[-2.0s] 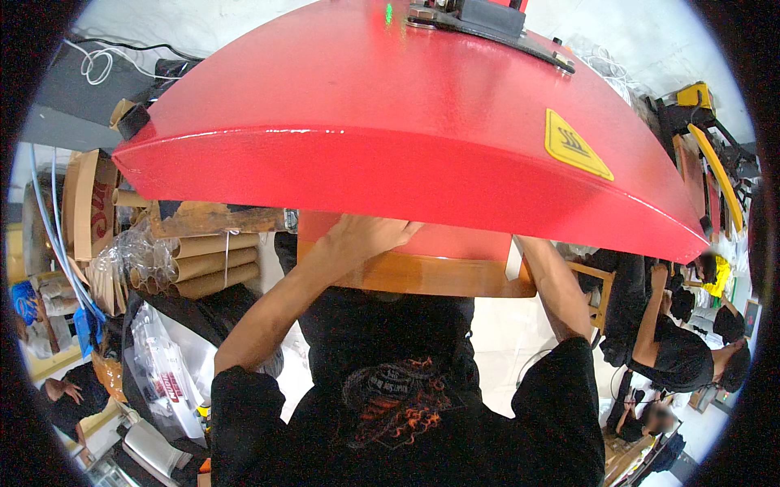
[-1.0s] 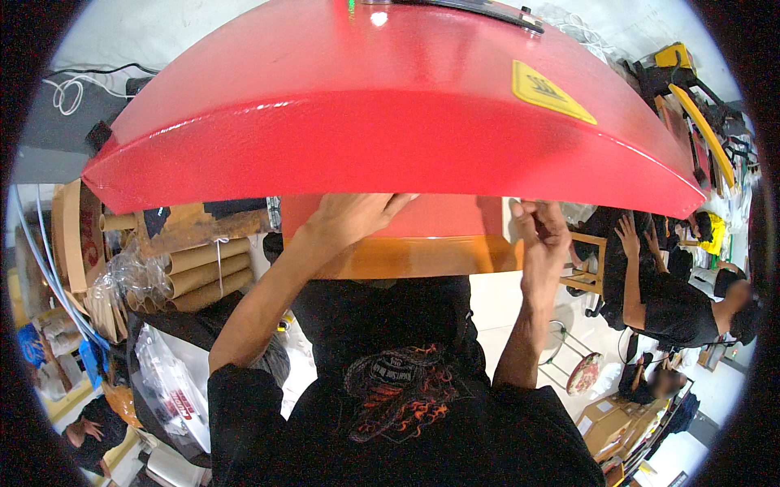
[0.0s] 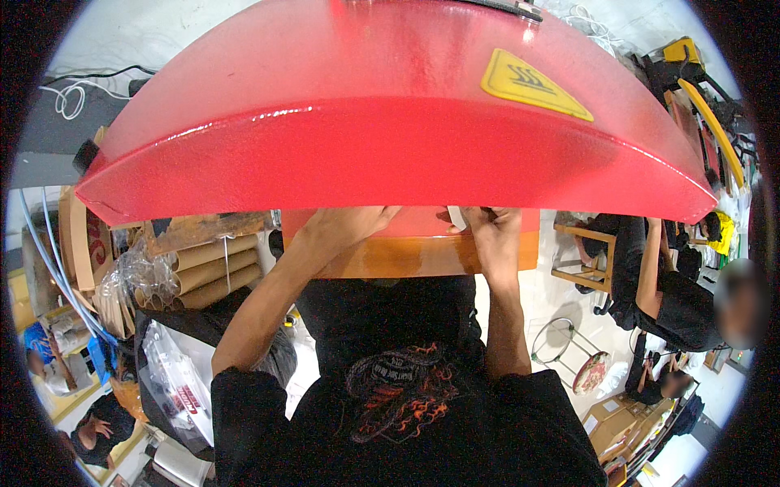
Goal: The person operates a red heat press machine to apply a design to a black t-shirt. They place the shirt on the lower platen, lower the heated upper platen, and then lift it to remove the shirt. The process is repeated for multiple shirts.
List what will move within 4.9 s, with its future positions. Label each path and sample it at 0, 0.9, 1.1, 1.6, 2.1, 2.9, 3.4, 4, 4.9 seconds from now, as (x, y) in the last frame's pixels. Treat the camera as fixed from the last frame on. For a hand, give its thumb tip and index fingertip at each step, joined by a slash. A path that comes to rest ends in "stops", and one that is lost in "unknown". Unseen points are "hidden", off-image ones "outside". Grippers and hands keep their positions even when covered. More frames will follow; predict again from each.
black fabric panel with white logo: hidden hidden hidden hidden hidden hidden hidden (431, 182) (388, 157)
beige flat strip: (456, 217) (453, 218) (454, 218) (455, 219) (454, 220) (479, 216) (527, 214) (526, 208) (525, 199)
left hand: (398, 199)/(394, 179) (404, 198)/(398, 177) (402, 198)/(397, 178) (402, 198)/(397, 178) (399, 200)/(396, 178) (402, 198)/(396, 179) (416, 196)/(409, 177) (419, 191)/(415, 170) (229, 305)/(214, 286)
right hand: (463, 197)/(452, 195) (461, 198)/(450, 195) (461, 198)/(450, 195) (461, 198)/(450, 195) (461, 199)/(449, 201) (493, 194)/(483, 191) (532, 197)/(539, 189) (461, 138)/(465, 124) (678, 319)/(704, 282)

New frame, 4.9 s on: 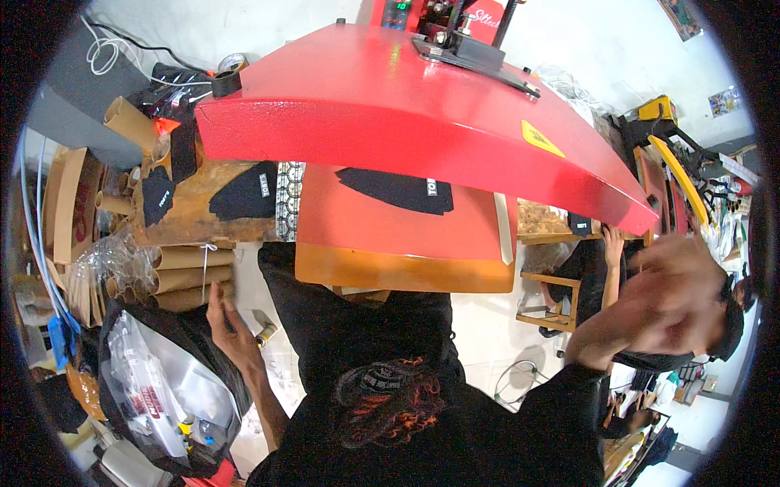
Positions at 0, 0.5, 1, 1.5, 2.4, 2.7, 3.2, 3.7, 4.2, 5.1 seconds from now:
red heat press upper platen with black handle: (427, 107) (436, 118) (444, 127) (417, 182) (403, 184) (398, 181) (435, 174) (417, 116) (438, 119) (438, 119)
left hand: (225, 301)/(212, 281) (258, 276)/(249, 250) (274, 339)/(263, 286) (512, 266)/(501, 221) (421, 315)/(429, 266) (389, 297)/(386, 261) (425, 324)/(373, 238) (314, 390)/(312, 335) (371, 352)/(385, 333) (368, 321)/(375, 310)

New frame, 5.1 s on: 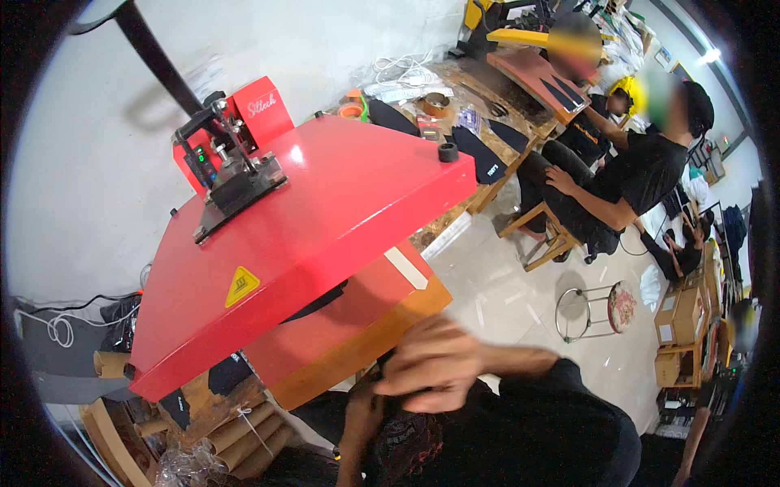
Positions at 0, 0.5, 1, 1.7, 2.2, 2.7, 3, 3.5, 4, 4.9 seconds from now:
black fabric panel with white logo: (317, 302) (317, 302) (317, 302) (290, 313) (313, 392) (337, 398) (309, 401) (284, 402) (292, 398) (255, 433)
left hand: (381, 393)/(380, 381) (342, 400)/(336, 393) (332, 399)/(329, 392) (225, 411)/(208, 405) (280, 396)/(270, 374) (322, 394)/(290, 377) (265, 398)/(266, 388) (251, 415)/(247, 392) (253, 404)/(270, 410) (239, 442)/(237, 438)
right hand: (402, 405)/(376, 388) (354, 306)/(344, 300) (333, 260)/(330, 252) (292, 285)/(266, 275) (297, 376)/(289, 368) (309, 367)/(322, 361) (325, 388)/(332, 382) (315, 394)/(337, 390) (314, 388)/(340, 376) (363, 427)/(350, 414)

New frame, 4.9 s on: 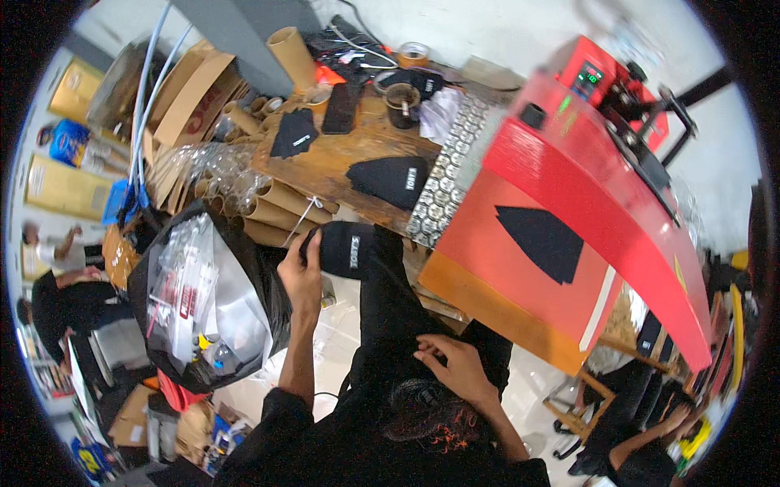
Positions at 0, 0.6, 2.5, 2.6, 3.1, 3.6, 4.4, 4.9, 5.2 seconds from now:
black fabric panel with white logo: (339, 250) (399, 184) (402, 189) stops
left hand: (315, 236)/(315, 230) (378, 163)/(370, 165) (492, 233)/(504, 202) (494, 233)/(505, 202) (493, 227)/(506, 197) (492, 224)/(497, 195) (493, 228)/(494, 202) (486, 185)/(492, 168) (495, 204)/(502, 180)
right hand: (415, 355)/(419, 335) (433, 342)/(441, 328) (552, 276)/(570, 265) (552, 277)/(571, 263) (565, 265)/(572, 263) (568, 266)/(571, 265) (565, 257)/(570, 256) (501, 371)/(502, 377) (510, 361)/(511, 351)

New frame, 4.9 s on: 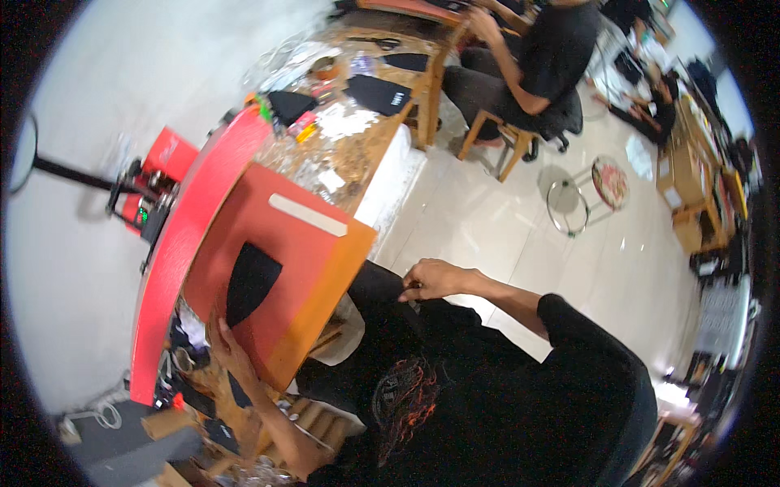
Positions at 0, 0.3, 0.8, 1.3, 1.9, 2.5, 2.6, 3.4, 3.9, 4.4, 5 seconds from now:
plain black fabric panel: (251, 280) (251, 280) (251, 280) (251, 280) (251, 280) (251, 280) (251, 280) (251, 280) (251, 280) (257, 295) (255, 299)
left hand: (222, 324)/(214, 313) (225, 330)/(211, 318) (417, 462)/(436, 424) (314, 480)/(361, 459) (359, 387)/(352, 380) (340, 370)/(337, 368) (337, 366)/(336, 364) (343, 356)/(336, 353) (256, 384)/(230, 387) (244, 333)/(232, 327) (243, 332)/(234, 327)
right hand: (397, 300)/(412, 291) (400, 278)/(403, 266) (393, 270)/(393, 262) (415, 277)/(415, 275) (377, 284)/(384, 276) (354, 288)/(371, 269) (354, 288)/(368, 269) (400, 205)/(396, 207) (302, 264)/(286, 252) (295, 259)/(287, 249) (292, 262)/(285, 253)

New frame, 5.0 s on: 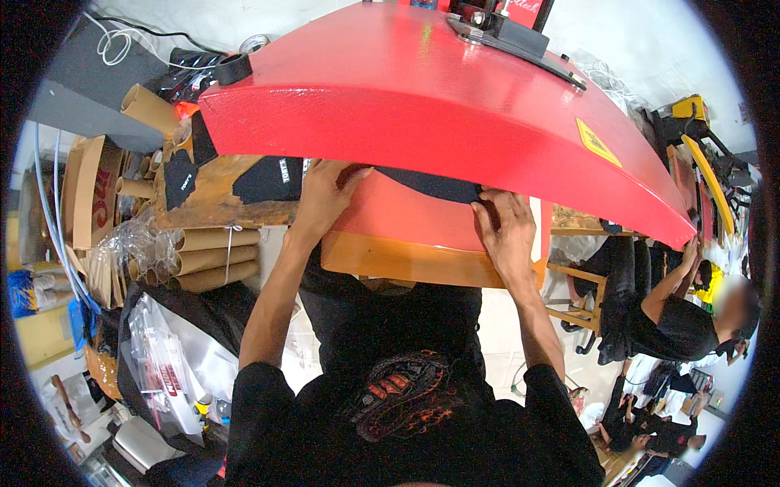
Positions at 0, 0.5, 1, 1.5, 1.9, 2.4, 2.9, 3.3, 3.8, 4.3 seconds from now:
translucent printed transfer sheets: hidden hidden hidden (124, 470) (124, 470) (124, 470) (181, 460) (170, 403) (283, 343) (357, 339)
left hand: (364, 173)/(361, 157) (365, 173)/(362, 157) (382, 183)/(389, 156) (363, 185)/(349, 160) (173, 434)/(177, 453) outside/(180, 463) (170, 471)/(161, 456) (168, 410)/(151, 380) (186, 347)/(181, 303) (154, 291)/(148, 244)
right hand: (479, 207)/(488, 197) (465, 176)/(475, 154) (488, 164)/(489, 138) (492, 175)/(494, 138) (393, 337)/(381, 318) (362, 344)/(352, 327) (359, 350)/(350, 336) (286, 382)/(273, 348) (358, 353)/(352, 348) (498, 385)/(477, 380)

